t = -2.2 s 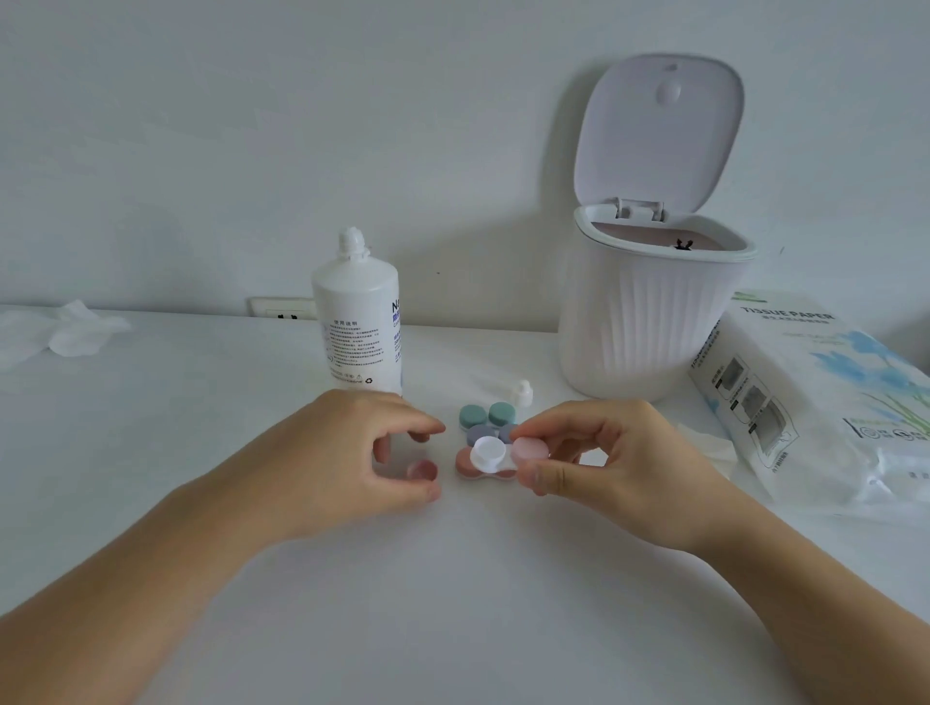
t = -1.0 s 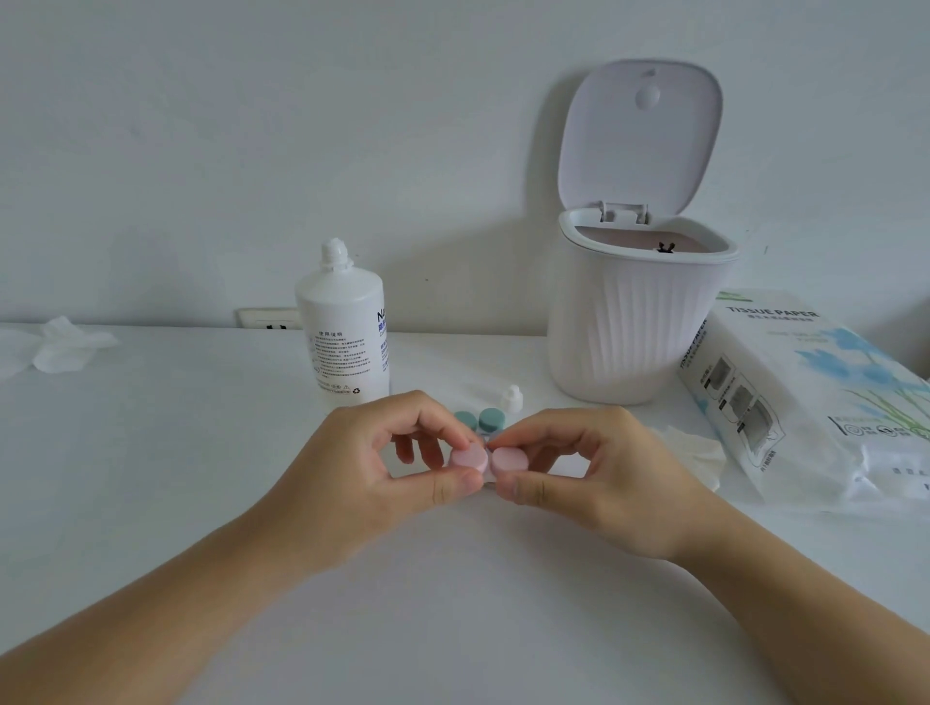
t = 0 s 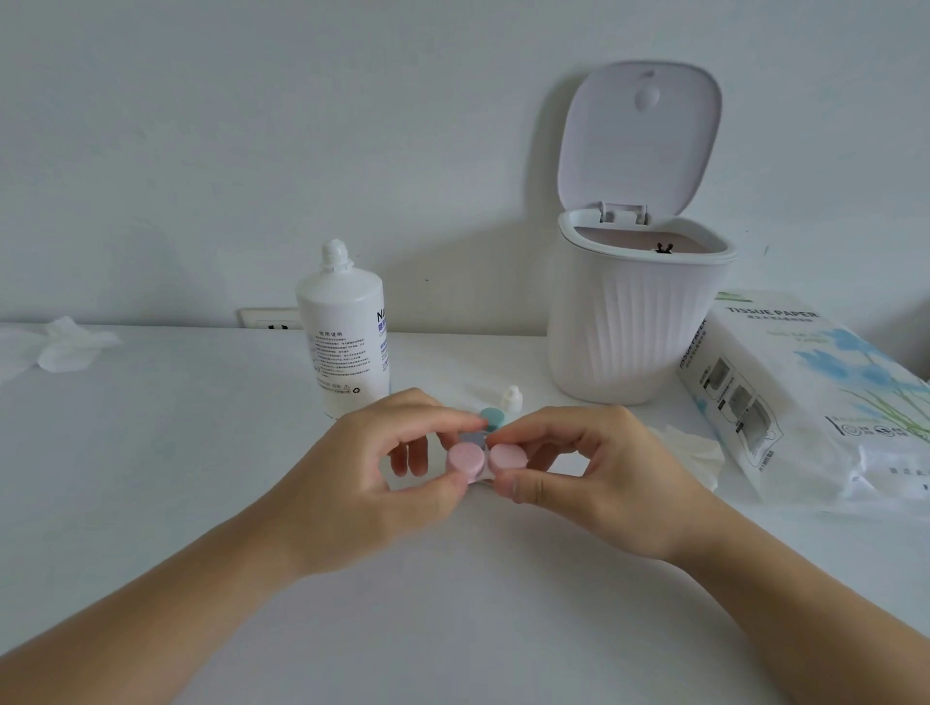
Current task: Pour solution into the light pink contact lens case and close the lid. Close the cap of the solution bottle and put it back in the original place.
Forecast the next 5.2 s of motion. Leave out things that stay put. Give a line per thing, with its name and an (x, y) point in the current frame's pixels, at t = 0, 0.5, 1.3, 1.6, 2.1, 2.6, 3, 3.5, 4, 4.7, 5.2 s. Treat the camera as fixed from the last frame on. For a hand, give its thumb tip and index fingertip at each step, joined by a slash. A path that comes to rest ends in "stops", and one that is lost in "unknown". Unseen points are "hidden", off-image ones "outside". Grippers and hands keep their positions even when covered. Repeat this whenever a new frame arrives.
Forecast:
light pink contact lens case: (487, 464) (487, 463) (483, 474) (483, 485) (481, 495) (483, 509) stops
light pink lens case lid: (466, 458) (466, 459) (461, 472) (462, 482) (462, 492) (466, 503) stops
white solution bottle: (346, 339) (346, 339) (346, 339) (346, 339) (346, 339) (346, 339) (346, 339) (348, 353) (374, 368) (407, 408) (408, 409)
small white bottle cap: (511, 398) (511, 398) (511, 398) (511, 398) (511, 398) (511, 398) (511, 398) (510, 398) (503, 277) (468, 343) (454, 337)
left hand: (473, 478)/(494, 433) (475, 470)/(480, 425) (477, 490)/(458, 472) (476, 509)/(462, 491) (478, 514)/(458, 490) (472, 505)/(439, 473) (350, 358)/(274, 283) (378, 390)/(347, 326) (398, 433)/(376, 328) (403, 474)/(412, 352) (406, 473)/(415, 353)
right hand: (498, 482)/(491, 455) (496, 482)/(486, 451) (491, 498)/(482, 464) (491, 514)/(481, 478) (494, 505)/(491, 476) (515, 450)/(523, 453) (525, 392)/(509, 356) (515, 396)/(505, 382) (514, 312)/(518, 302) (518, 378)/(494, 344) (510, 346)/(509, 322)

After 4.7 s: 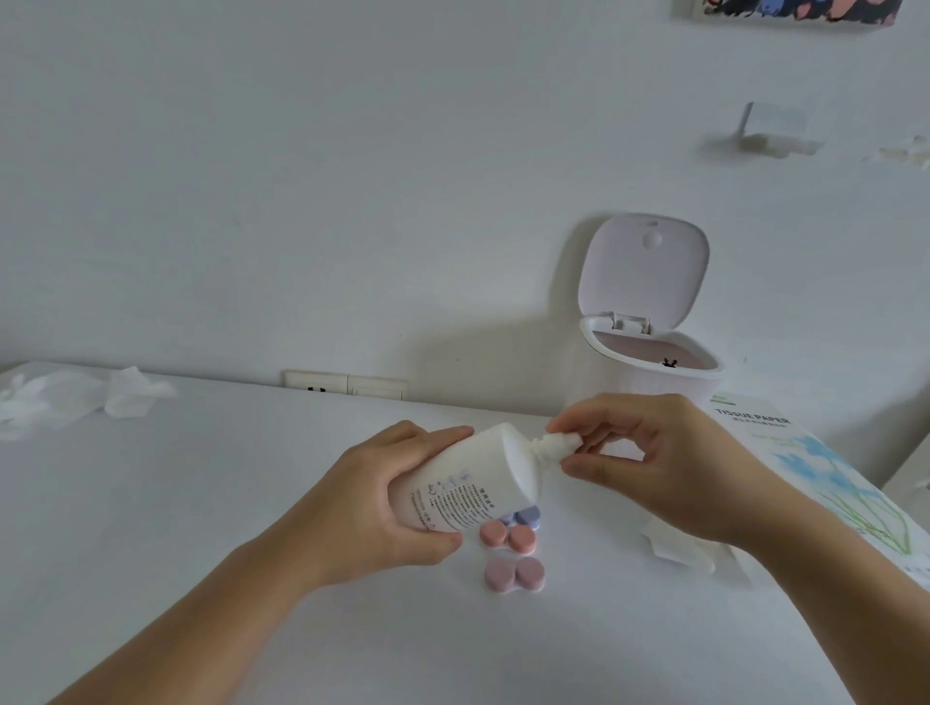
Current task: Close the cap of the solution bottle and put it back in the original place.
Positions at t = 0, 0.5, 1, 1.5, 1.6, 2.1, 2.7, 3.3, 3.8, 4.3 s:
white solution bottle: (465, 481) (466, 481) (471, 482) (475, 487) (476, 486) (493, 481) (507, 444) (685, 583) (663, 545) (820, 459)
small white bottle cap: (561, 446) (560, 445) (560, 450) (561, 462) (560, 462) (573, 425) (589, 379) (837, 433) (659, 436) (792, 318)
left hand: (456, 539)/(470, 433) (458, 538)/(472, 434) (460, 541)/(477, 437) (465, 541)/(481, 438) (468, 542)/(484, 439) (494, 538)/(491, 428) (523, 513)/(506, 412) (706, 589)/(658, 505) (442, 541)/(463, 533) (542, 434)/(560, 435)
right hand: (564, 464)/(550, 436) (569, 442)/(560, 419) (557, 437)/(564, 453) (551, 424)/(589, 471) (550, 418)/(588, 468) (561, 418)/(603, 463) (595, 412)/(568, 447) (713, 536)/(624, 489) (670, 548)/(634, 521) (841, 446)/(785, 442)

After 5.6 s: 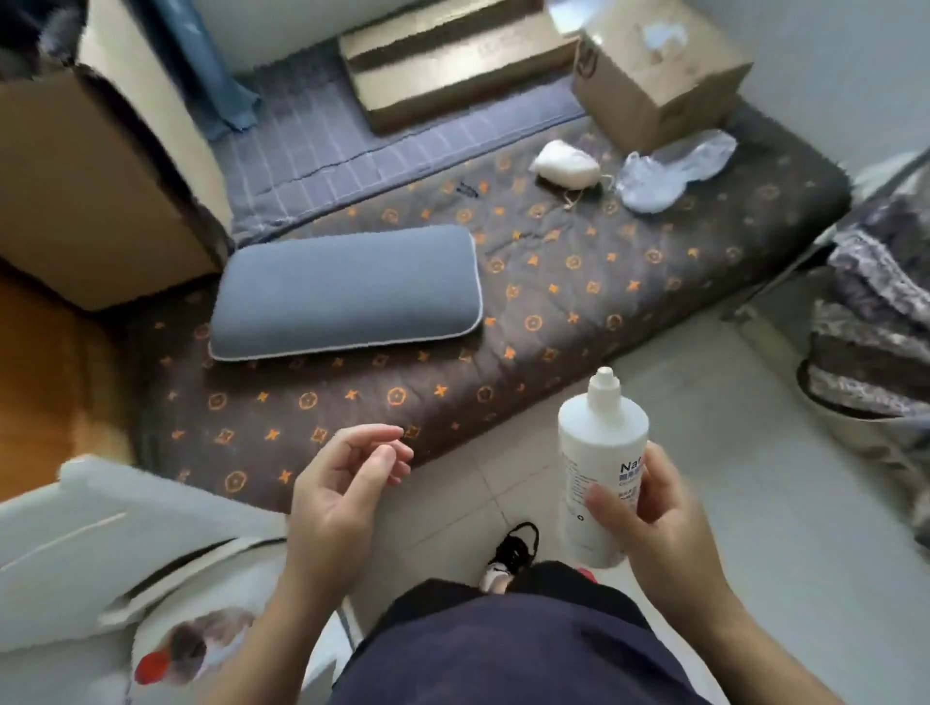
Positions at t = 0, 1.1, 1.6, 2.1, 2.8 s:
white solution bottle: (600, 475) outside outside outside outside
small white bottle cap: (604, 385) outside outside outside outside
left hand: (383, 453)/(401, 440) outside outside outside outside
right hand: (587, 494)/(592, 446) outside outside outside outside

